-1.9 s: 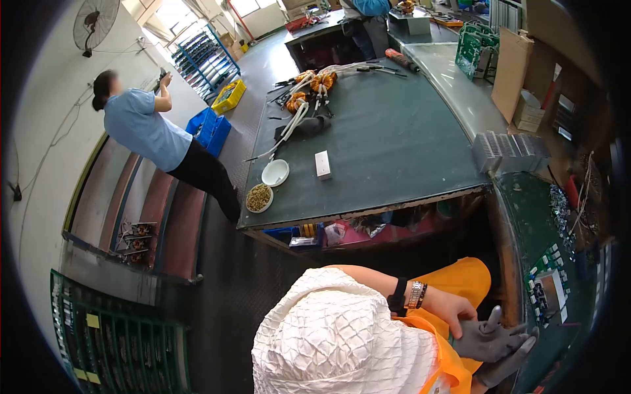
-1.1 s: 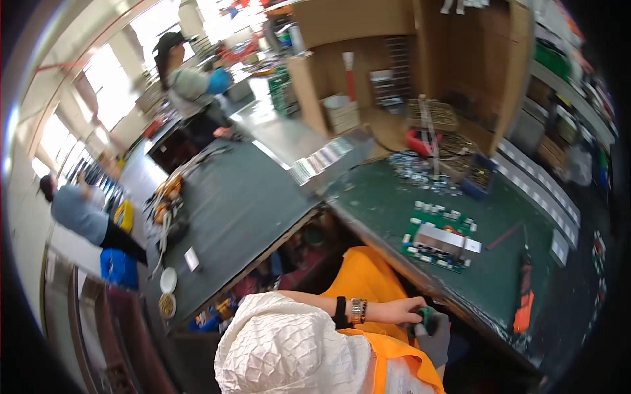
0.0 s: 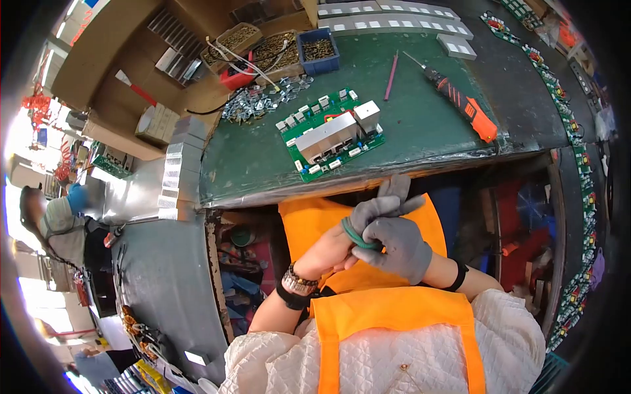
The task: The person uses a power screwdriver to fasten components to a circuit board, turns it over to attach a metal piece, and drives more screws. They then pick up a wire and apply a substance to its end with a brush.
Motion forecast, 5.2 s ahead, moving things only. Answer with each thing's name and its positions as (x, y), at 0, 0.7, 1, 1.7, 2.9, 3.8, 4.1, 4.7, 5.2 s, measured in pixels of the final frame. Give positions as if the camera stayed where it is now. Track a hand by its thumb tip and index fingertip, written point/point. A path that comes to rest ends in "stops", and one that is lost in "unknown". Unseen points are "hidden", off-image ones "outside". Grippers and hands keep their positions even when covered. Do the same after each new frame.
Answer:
orange and black power screwdriver: (461, 102) (461, 102) (461, 102) (461, 102) (461, 102) (455, 95) (465, 104) (504, 138) (410, 198)
left hand: (369, 221)/(390, 204) (406, 214)/(421, 196) (409, 207)/(419, 200) (406, 189)/(412, 168) (400, 220)/(444, 268) (290, 51)/(293, 39) (324, 53)/(328, 44) (317, 40)/(315, 34) (271, 128)/(275, 124)
right hand: (358, 249)/(369, 241) (347, 290)/(349, 278) (341, 280)/(345, 267) (338, 282)/(347, 273) (375, 222)/(370, 232) (473, 109)/(482, 87) (471, 120)/(469, 101) (531, 151)/(490, 128) (438, 236)/(406, 205)

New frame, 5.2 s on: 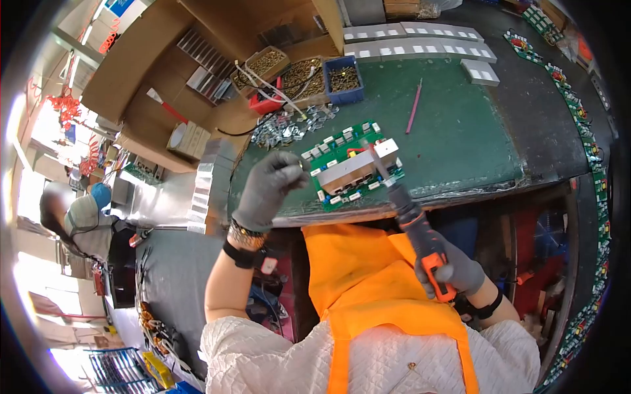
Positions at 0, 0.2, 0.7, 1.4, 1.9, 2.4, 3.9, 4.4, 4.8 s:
orange and black power screwdriver: (419, 236) (377, 254) (370, 265) (406, 247) (414, 240) (399, 244) (436, 241) (433, 243) (431, 253)
brass screw: (302, 165) (303, 176) (308, 200) (341, 148) (367, 147) (330, 143) (392, 166) hidden hidden
left hand: (295, 165)/(299, 160) (293, 192)/(302, 176) (290, 192)/(303, 192) (304, 121)/(300, 112) (316, 115)/(316, 111) (324, 148)/(322, 143) (387, 167)/(377, 141) (382, 163)/(377, 143) (384, 168)/(375, 141)
right hand: (437, 276)/(416, 241) (401, 294)/(385, 242) (393, 300)/(383, 249) (410, 296)/(407, 243) (414, 291)/(412, 241) (399, 294)/(396, 241) (438, 284)/(429, 267) (432, 282)/(422, 265) (437, 287)/(421, 264)

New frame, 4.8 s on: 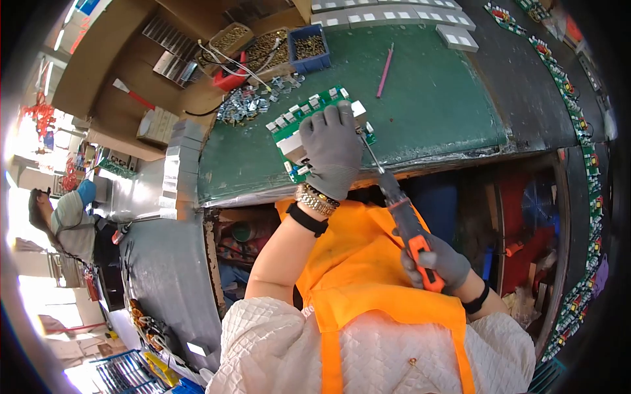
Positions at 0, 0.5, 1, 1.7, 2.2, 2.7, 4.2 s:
orange and black power screwdriver: (407, 223) (455, 209) (447, 187) (426, 173) (360, 182) (347, 190) (381, 169)
green circuit board with heat sinks: (320, 134) (353, 161) (321, 125) (315, 108) stops
brass screw: hidden hidden hidden hidden (254, 75) (239, 104) (319, 54)
left hand: (353, 134)/(340, 105) (346, 186)/(325, 161) (281, 110)/(282, 109) (274, 50)/(270, 48) (237, 68)/(254, 66) (218, 90)/(234, 98) (214, 154)/(221, 137)
right hand: (418, 261)/(400, 236) (471, 254)/(442, 209) (459, 230)/(435, 191) (436, 222)/(415, 177) (369, 252)/(362, 184) (352, 257)/(349, 194) (380, 236)/(374, 176)

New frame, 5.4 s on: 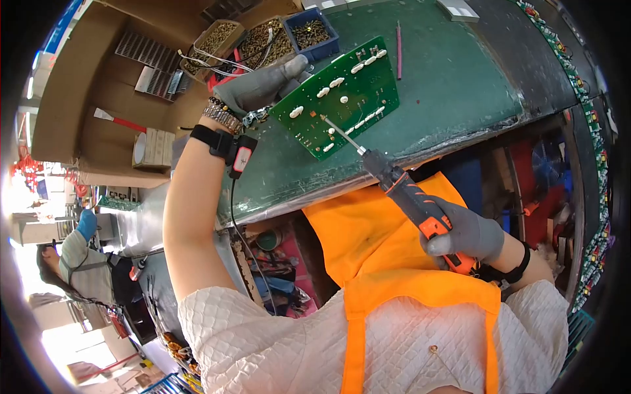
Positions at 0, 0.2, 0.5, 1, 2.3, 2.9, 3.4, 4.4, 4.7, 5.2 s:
orange and black power screwdriver: (414, 202) (416, 202) (416, 202) (414, 202) (404, 206) (398, 210) (407, 211) (431, 202) (416, 211) (413, 214)
brass screw: (323, 118) (323, 118) (324, 119) (314, 116) (313, 114) (312, 113) (313, 114) hidden hidden hidden
left hand: (303, 59)/(323, 67) (305, 72)/(319, 76) (304, 98)/(320, 90) (306, 94)/(318, 98) (303, 87)/(317, 99) (302, 90)/(315, 98) (294, 82)/(302, 90) (272, 19)/(268, 21) (247, 63)/(271, 78) (262, 88)/(269, 95)
right hand: (429, 252)/(413, 212) (432, 249)/(414, 212) (432, 249)/(415, 212) (433, 255)/(415, 209) (429, 267)/(399, 230) (405, 269)/(409, 257) (434, 278)/(411, 244) (451, 278)/(425, 219) (441, 292)/(410, 224) (432, 286)/(412, 225)

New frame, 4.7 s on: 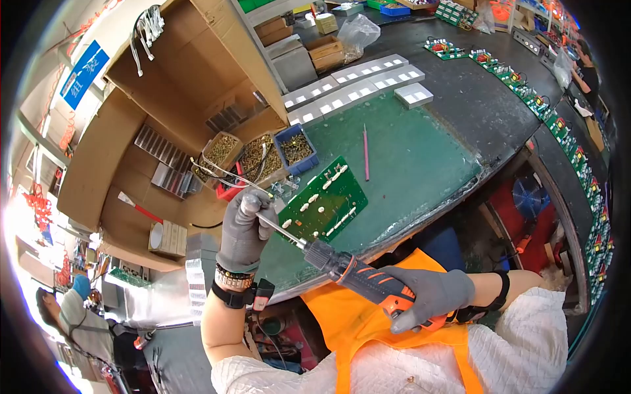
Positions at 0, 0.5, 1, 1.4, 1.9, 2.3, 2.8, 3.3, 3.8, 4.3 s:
orange and black power screwdriver: (370, 282) (370, 284) (368, 293) (372, 291) (371, 298) (372, 289) (365, 288) (342, 297) (378, 279) (397, 247)
brass screw: hidden hidden hidden (265, 241) (267, 246) (277, 228) (283, 235) (276, 237) hidden hidden
left hand: (250, 197)/(265, 203) (260, 211)/(265, 214) (257, 228)/(258, 235) (257, 228)/(266, 239) (260, 238)/(266, 240) (264, 216)/(254, 199) (282, 209)/(293, 195) (282, 205)/(295, 203) (276, 164)/(274, 154) (272, 166)/(269, 163)
right hand: (394, 332)/(372, 292) (391, 331)/(375, 293) (393, 341)/(376, 300) (392, 342)/(381, 298) (391, 344)/(380, 303) (390, 333)/(380, 298) (380, 323)/(370, 296) (350, 337)/(345, 320) (407, 322)/(388, 301) (430, 286)/(401, 266)

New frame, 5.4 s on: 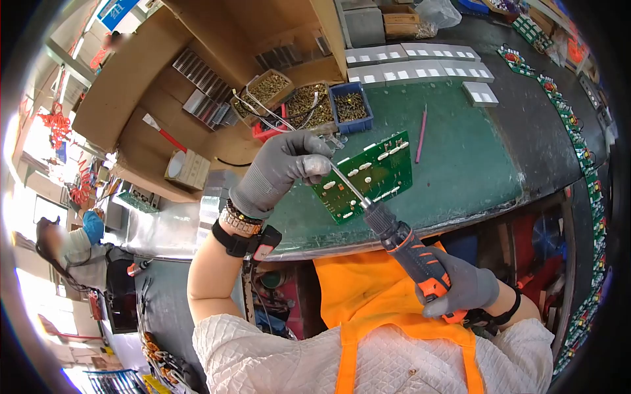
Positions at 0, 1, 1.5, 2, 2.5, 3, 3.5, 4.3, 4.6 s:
orange and black power screwdriver: (413, 258) (422, 242) (469, 187) (474, 169) (465, 228) (438, 262) (433, 257) (437, 252) (438, 249)
small aluminum heat sink block: hidden hidden hidden hidden (318, 89) (340, 150) hidden hidden hidden
brass screw: (330, 164) (330, 156) (425, 87) (445, 79) (409, 123) (368, 187) (370, 181) (375, 173) (374, 170)
left hand: (326, 163)/(322, 154) (329, 145)/(324, 147) (304, 51)/(307, 35) (323, 44)/(320, 35) (314, 75)/(310, 75) (348, 134)/(351, 136) (367, 155)/(372, 141) (370, 152)/(360, 159) (369, 152)/(365, 159)
right hand: (423, 316)/(409, 264) (442, 298)/(417, 248) (480, 239)/(457, 195) (484, 211)/(464, 177) (468, 284)/(456, 232) (445, 306)/(438, 269) (440, 296)/(430, 266) (444, 294)/(436, 262) (444, 290)/(436, 258)

